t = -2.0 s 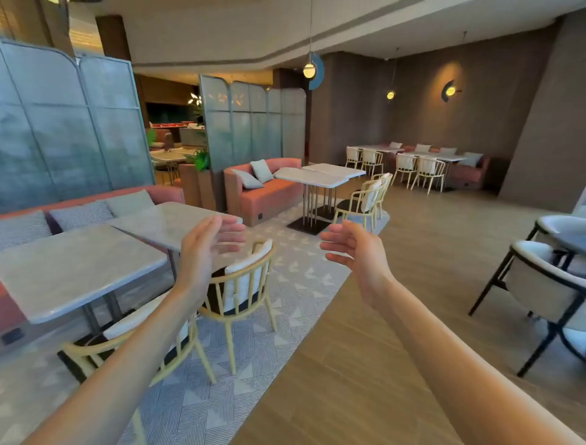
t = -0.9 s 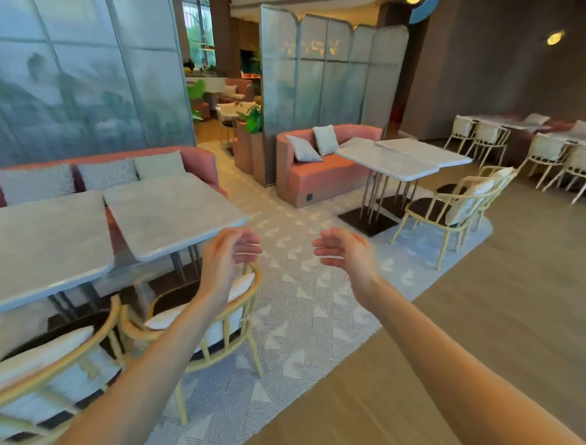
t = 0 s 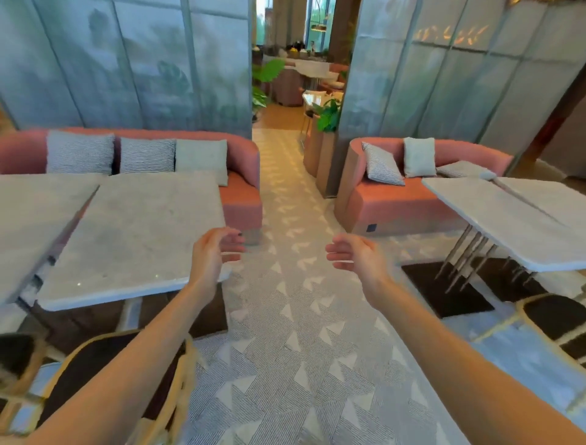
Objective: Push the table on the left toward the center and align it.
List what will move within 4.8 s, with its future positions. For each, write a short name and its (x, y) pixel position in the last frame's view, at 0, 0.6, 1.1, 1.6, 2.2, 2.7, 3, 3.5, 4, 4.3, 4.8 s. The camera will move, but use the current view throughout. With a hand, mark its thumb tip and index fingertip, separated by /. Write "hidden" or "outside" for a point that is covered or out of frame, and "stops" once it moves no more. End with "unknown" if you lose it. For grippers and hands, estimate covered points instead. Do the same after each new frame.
grey marble-top table: (146, 229) (146, 229) (146, 229) (161, 221) (147, 223) (140, 229) (143, 229) (158, 225) stops
left hand: (230, 233)/(240, 236) (182, 214)/(191, 213) (213, 244)/(205, 252) (222, 251)/(211, 259) (211, 255)/(203, 261) (197, 266)/(188, 271) (199, 264)/(188, 270) (184, 159)/(187, 159) (173, 123)/(173, 124) (153, 136)/(151, 138) (176, 169)/(171, 168)
right hand: (337, 240)/(331, 244) (240, 186)/(240, 189) (229, 215)/(222, 217) (225, 235)/(212, 233) (211, 238)/(203, 237) (201, 247)/(194, 243) (201, 245)/(195, 242) (191, 158)/(191, 166) (173, 117)/(174, 121) (154, 126)/(157, 129) (148, 156)/(152, 159)

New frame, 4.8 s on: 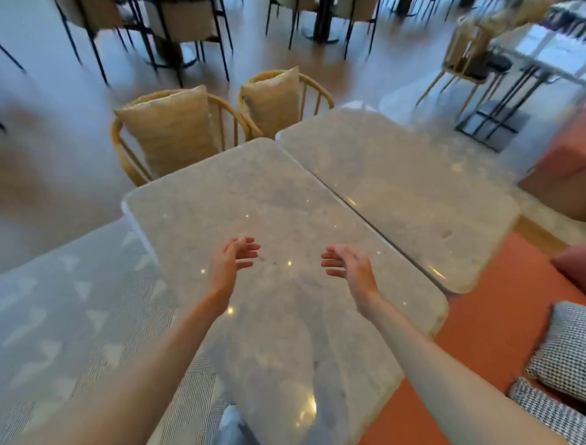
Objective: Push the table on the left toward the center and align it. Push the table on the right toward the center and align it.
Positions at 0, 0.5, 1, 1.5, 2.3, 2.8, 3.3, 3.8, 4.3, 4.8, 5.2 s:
left hand: (240, 244)/(255, 245) (257, 355)/(268, 355) (288, 398)/(294, 395) (336, 412)/(344, 433) (349, 414)/(349, 399) (359, 419)/(357, 405) (340, 432)/(358, 431) (258, 405)/(269, 396) outside unknown
right hand: (336, 251)/(326, 255) (346, 322)/(339, 328) (402, 334)/(396, 342) (418, 332)/(403, 342) (420, 329)/(401, 344) (425, 330)/(408, 346) (408, 324)/(411, 343) (309, 320)/(309, 337) (86, 374)/(84, 390) unknown

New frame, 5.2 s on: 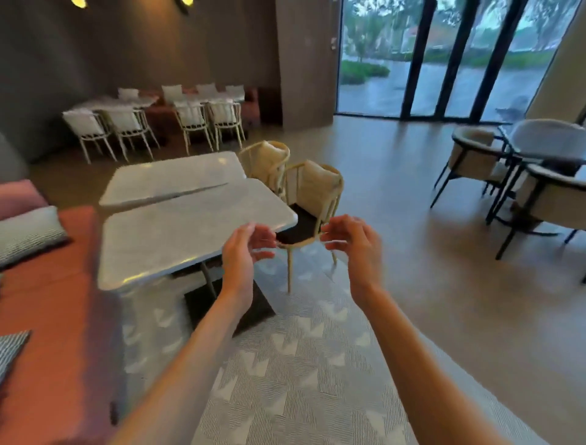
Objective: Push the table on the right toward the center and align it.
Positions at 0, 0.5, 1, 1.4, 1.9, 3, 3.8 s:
left hand: (249, 224)/(270, 231) (266, 169)/(277, 174) (249, 145)/(258, 147) (284, 121)/(290, 125) (369, 110)/(373, 110) (297, 85)/(299, 86) (238, 89)/(237, 90)
right hand: (345, 217)/(327, 224) (320, 152)/(311, 158) (281, 129)/(277, 135) (310, 114)/(306, 116) (384, 106)/(381, 107) (309, 84)/(308, 84) (235, 85)/(237, 85)

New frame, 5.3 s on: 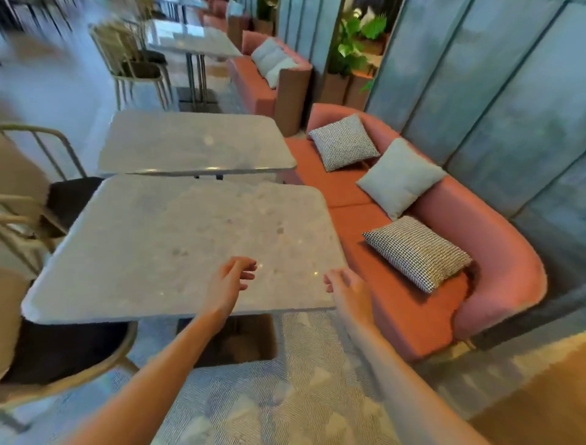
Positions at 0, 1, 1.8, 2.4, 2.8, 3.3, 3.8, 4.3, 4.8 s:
grey marble-top table: (192, 240) (214, 246) (227, 238) (235, 232) (239, 230) (234, 227) stops
left hand: (246, 260)/(259, 265) (274, 284)/(264, 270) (285, 272)/(273, 262) (300, 255)/(285, 246) (300, 255)/(285, 246) (291, 260)/(282, 255) (268, 215)/(258, 210) (66, 265)/(50, 264) (40, 325)/(36, 318)
right hand: (329, 271)/(323, 279) (323, 281)/(327, 270) (332, 269)/(331, 256) (339, 248)/(335, 236) (340, 247)/(335, 237) (332, 250)/(333, 246) (318, 200)/(316, 201) (175, 213)/(171, 210) (114, 302)/(128, 294)

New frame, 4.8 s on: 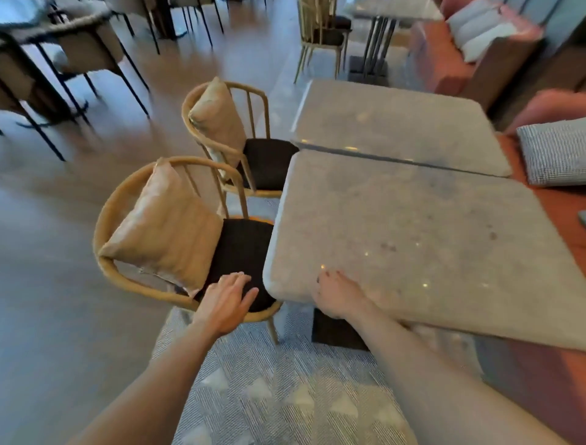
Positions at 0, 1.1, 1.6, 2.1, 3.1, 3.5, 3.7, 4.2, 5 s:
grey marble-top table: (421, 234) (399, 219) (398, 221) (412, 230) (412, 230) (412, 230) (412, 230) (412, 230) (382, 210)
left hand: (257, 286)/(250, 274) (289, 266)/(288, 254) (284, 262)/(288, 252) (224, 202)/(233, 206) (155, 102)/(157, 116) (186, 104)/(186, 116) (225, 116)/(225, 128) (297, 150)/(294, 167) (302, 156)/(304, 166)
right hand: (314, 288)/(321, 282) (292, 271)/(302, 258) (292, 266)/(301, 253) (250, 212)/(255, 212) (140, 177)/(140, 174) (169, 176)/(173, 177) (221, 181)/(228, 194) (284, 198)/(281, 213) (291, 205)/(290, 210)

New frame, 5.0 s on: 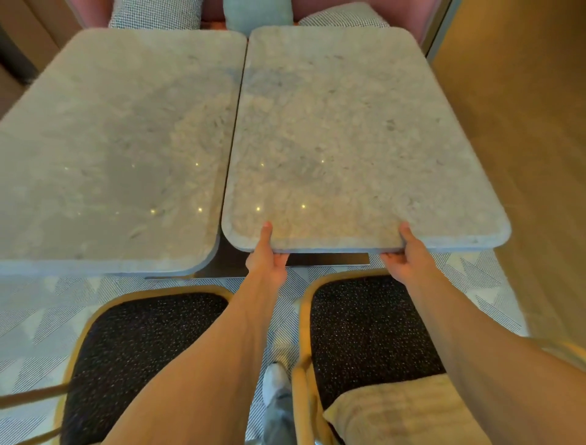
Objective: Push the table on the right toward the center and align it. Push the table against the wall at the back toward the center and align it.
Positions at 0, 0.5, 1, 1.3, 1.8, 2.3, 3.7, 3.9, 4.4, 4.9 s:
grey marble-top table: (348, 127) (352, 133) (361, 136) (361, 136) hidden hidden hidden hidden hidden hidden
left hand: (276, 224)/(276, 231) (274, 240)/(277, 246) (273, 255)/(274, 259) outside unknown
right hand: (395, 222)/(391, 228) (399, 238)/(397, 247) (433, 263)/(423, 264) outside unknown

